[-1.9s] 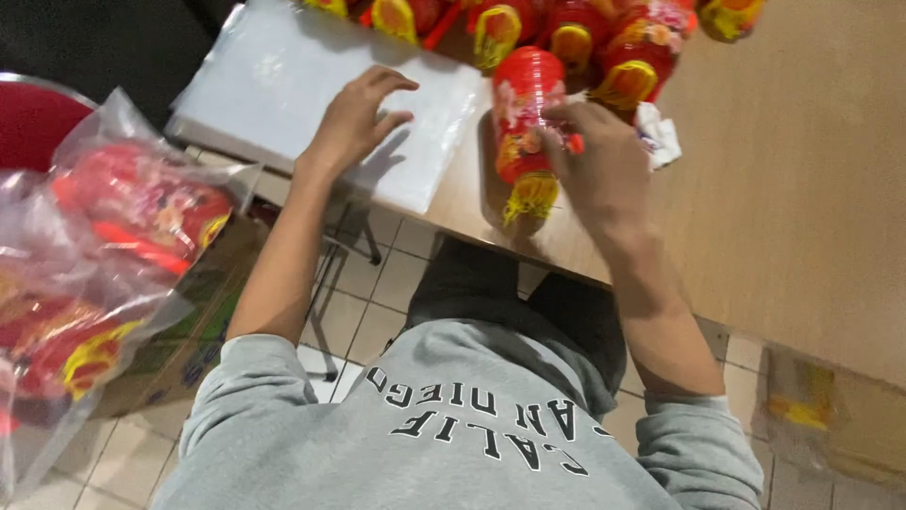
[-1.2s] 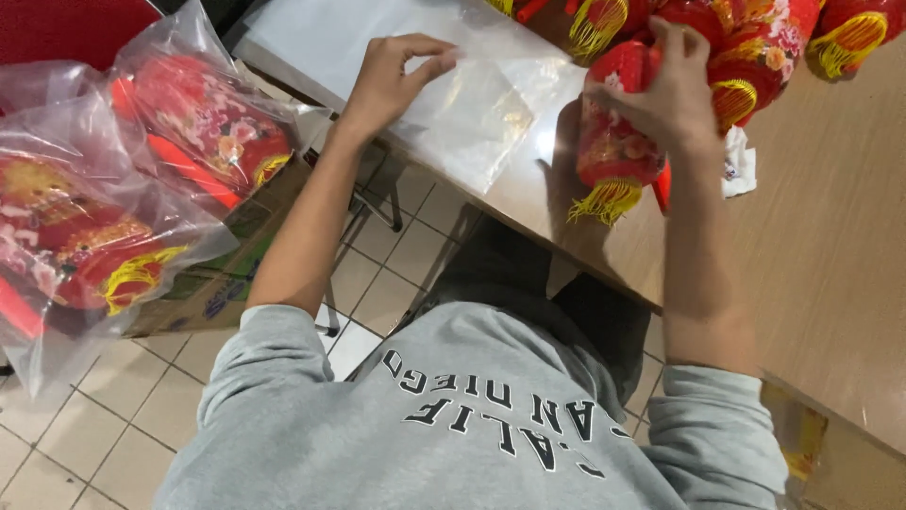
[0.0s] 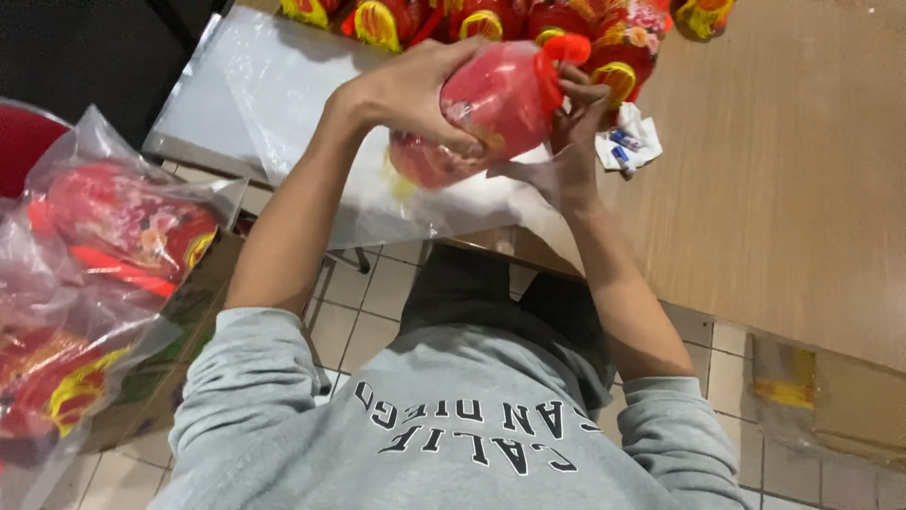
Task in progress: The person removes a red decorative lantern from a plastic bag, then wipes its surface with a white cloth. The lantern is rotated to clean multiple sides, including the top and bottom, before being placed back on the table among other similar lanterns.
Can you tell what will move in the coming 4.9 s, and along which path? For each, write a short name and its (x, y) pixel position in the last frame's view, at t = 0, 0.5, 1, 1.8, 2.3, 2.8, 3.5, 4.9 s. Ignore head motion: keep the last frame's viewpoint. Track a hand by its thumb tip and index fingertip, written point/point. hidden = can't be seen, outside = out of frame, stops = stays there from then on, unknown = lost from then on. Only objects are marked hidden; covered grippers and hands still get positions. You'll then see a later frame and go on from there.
red lantern with yellow tassel: (474, 113) (489, 106) (513, 91) (556, 77) (562, 109) (561, 130) (561, 148) (567, 166)
clear plastic bag: (453, 163) (471, 150) (487, 142) (546, 127) (545, 129) (564, 126) (574, 131) (580, 154)
red plastic handle stick: (586, 156) (578, 157) (656, 98) (577, 146) (585, 179) (604, 181) (597, 193) (589, 223)
left hand: (477, 155)/(506, 58) (477, 145)/(518, 52) (506, 134)/(537, 24) (579, 33)/outside outside (592, 62)/outside (524, 49)/(519, 43) (538, 80)/(565, 56)
right hand: (493, 168)/(566, 78) (545, 152)/(539, 141) (699, 78)/(723, 62) (734, 15)/outside (653, 52)/(649, 10) (643, 61)/(650, 20) (660, 84)/(667, 53) (678, 150)/(691, 136)

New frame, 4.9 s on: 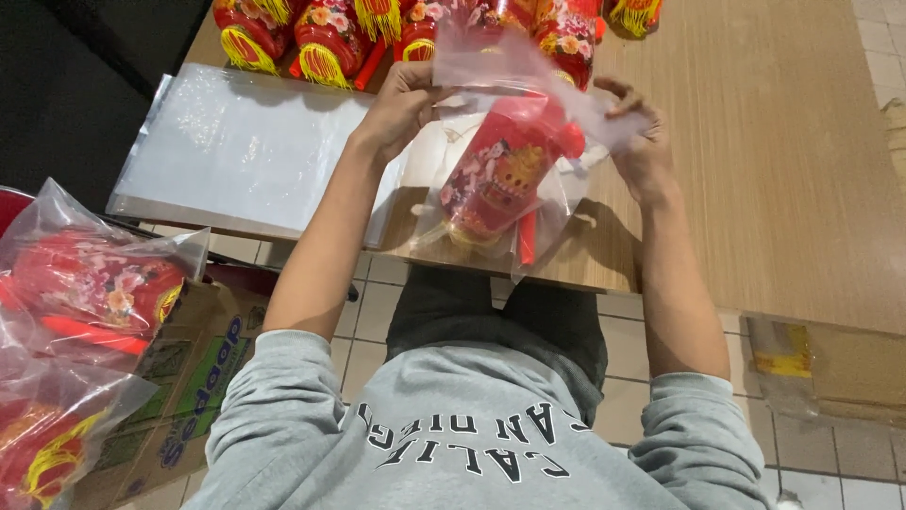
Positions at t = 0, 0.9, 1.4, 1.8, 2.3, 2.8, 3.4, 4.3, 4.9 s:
red lantern with yellow tassel: (503, 170) (484, 173) (505, 157) (511, 153) (584, 98) (413, 53) (333, 44) (71, 334) (71, 334)
clear plastic bag: (512, 156) (500, 164) (534, 141) (530, 147) (621, 79) (426, 60) (339, 45) (86, 329) (86, 329)
red plastic handle stick: (529, 224) (519, 226) (547, 192) (539, 195) (612, 160) (476, 81) (399, 60) hidden hidden
red lantern with yellow tassel: (636, 11) (636, 11) (636, 11) (636, 11) hidden hidden hidden outside outside
left hand: (456, 94)/(474, 67) (452, 96)/(422, 80) (528, 219)/(533, 129) (512, 225)/(521, 148) (592, 199)/(575, 79) (483, 92)/outside (380, 98)/outside (517, 153)/(500, 129) (538, 184)/(522, 157)
right hand: (605, 134)/(611, 120) (579, 154)/(574, 119) (597, 127)/(586, 106) (580, 134)/(572, 113) (715, 109)/(621, 90) outside (372, 84)/(356, 3) outside (658, 4)/outside

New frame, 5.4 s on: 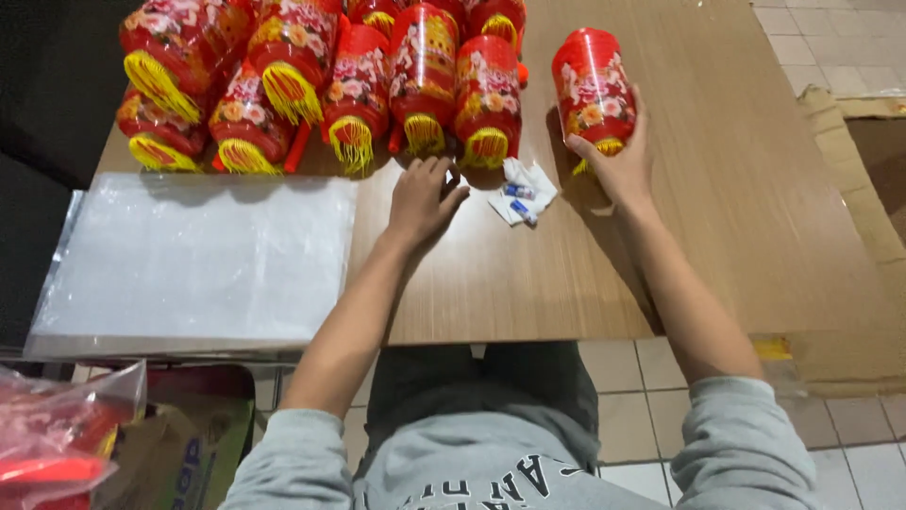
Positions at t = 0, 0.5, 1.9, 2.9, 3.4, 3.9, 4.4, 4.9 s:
red lantern with yellow tassel: (595, 92) (577, 173) (440, 187) (441, 183) (443, 181) (460, 188) (461, 216) (455, 217)
white cloth: (522, 194) (522, 194) (522, 194) (522, 194) (522, 194) (545, 165) (499, 204) (495, 214)
pair of small blue batteries: (520, 200) (520, 200) (525, 234) (577, 202) (578, 206) (571, 223) stops
left hand: (470, 189)/(456, 177) (472, 188)/(486, 159) (402, 156)/(440, 153) (405, 153)/(443, 148) (399, 152)/(445, 150) (414, 159)/(462, 161) (411, 159)/(453, 159) (433, 172)/(468, 172)
right hand: (568, 140)/(635, 87) (538, 273)/(638, 194) (512, 241)/(512, 225) (564, 199)/(566, 189) (557, 201)/(573, 183) (545, 166)/(541, 149) (475, 263)/(466, 189) (466, 279)/(452, 204)

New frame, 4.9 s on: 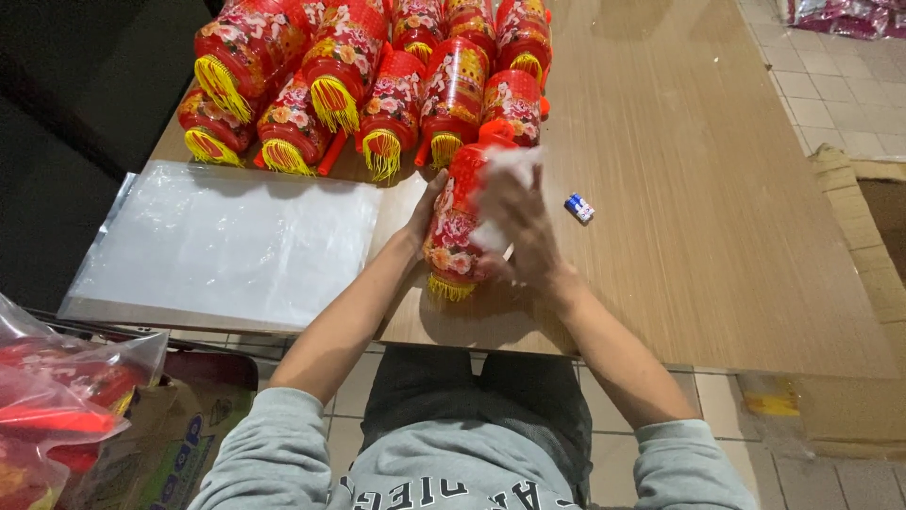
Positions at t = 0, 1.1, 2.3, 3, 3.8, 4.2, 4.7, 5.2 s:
white cloth: (503, 195) (463, 225) (506, 191) (502, 197) (470, 218) (505, 187) (506, 185) (474, 206)
left hand: (448, 170)/(481, 172) (457, 166)/(471, 147) (463, 188)/(488, 160) (455, 164)/(489, 170) (452, 158)/(492, 167) (451, 167)/(487, 180) (453, 163)/(496, 183) (446, 166)/(477, 171)
right hand: (475, 268)/(464, 196) (467, 272)/(438, 253) (499, 224)/(488, 206) (491, 233)/(477, 210) (463, 273)/(449, 237) (498, 223)/(495, 172) (502, 226)/(492, 183) (474, 257)/(451, 227)

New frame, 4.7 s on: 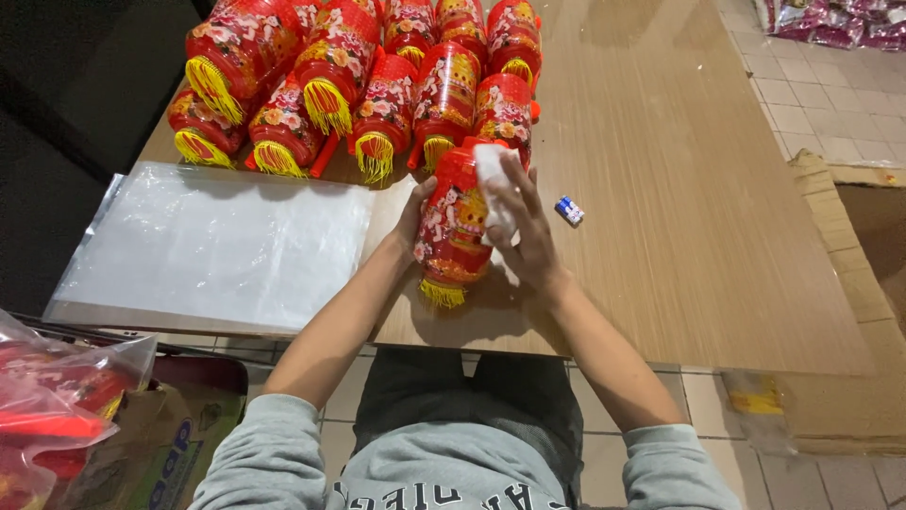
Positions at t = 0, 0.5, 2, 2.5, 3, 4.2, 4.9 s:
red lantern with yellow tassel: (460, 215) (458, 208) (462, 217) (456, 204) (459, 203) (450, 187) (447, 185)
white cloth: (494, 187) (462, 208) (510, 193) (460, 203) (524, 236) (497, 219) (516, 194)
left hand: (441, 164)/(484, 185) (434, 168)/(465, 173) (434, 174)/(482, 183) (426, 164)/(471, 169) (430, 162)/(477, 168) (414, 156)/(458, 154) (411, 156)/(455, 153)
right hand: (491, 227)/(481, 184) (463, 259)/(440, 229) (503, 224)/(506, 172) (465, 257)/(447, 236) (536, 198)/(533, 181) (488, 215)/(479, 199) (572, 158)/(539, 148)

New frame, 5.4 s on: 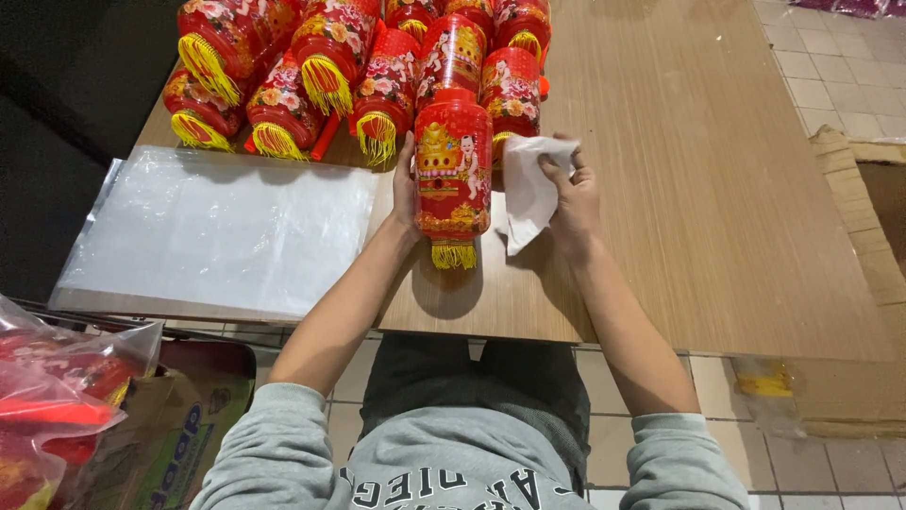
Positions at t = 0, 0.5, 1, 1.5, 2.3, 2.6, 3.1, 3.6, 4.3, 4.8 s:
red lantern with yellow tassel: (453, 167) (447, 165) (450, 166) (452, 167) (460, 188) (461, 182) (472, 193) (476, 208) (473, 207) (479, 201)
white cloth: (531, 187) (536, 179) (518, 244) (538, 228) (485, 139) (446, 216) (450, 215) (492, 176) (518, 156) (522, 147)
left hand: (419, 134)/(462, 135) (415, 130)/(458, 132) (412, 136)/(456, 135) (415, 138)/(458, 137) (425, 142)/(477, 142) (420, 147)/(468, 143) (449, 168)/(491, 171) (450, 167)/(490, 168) (438, 161)/(484, 169) (444, 152)/(495, 161)
right hand: (537, 161)/(552, 136) (537, 179)/(549, 204) (550, 270)/(535, 263) (552, 218)/(580, 178) (488, 173)/(509, 148) (458, 293)/(433, 255) (457, 303)/(434, 251) (481, 255)/(471, 196) (527, 221)/(518, 150) (533, 218)/(523, 144)

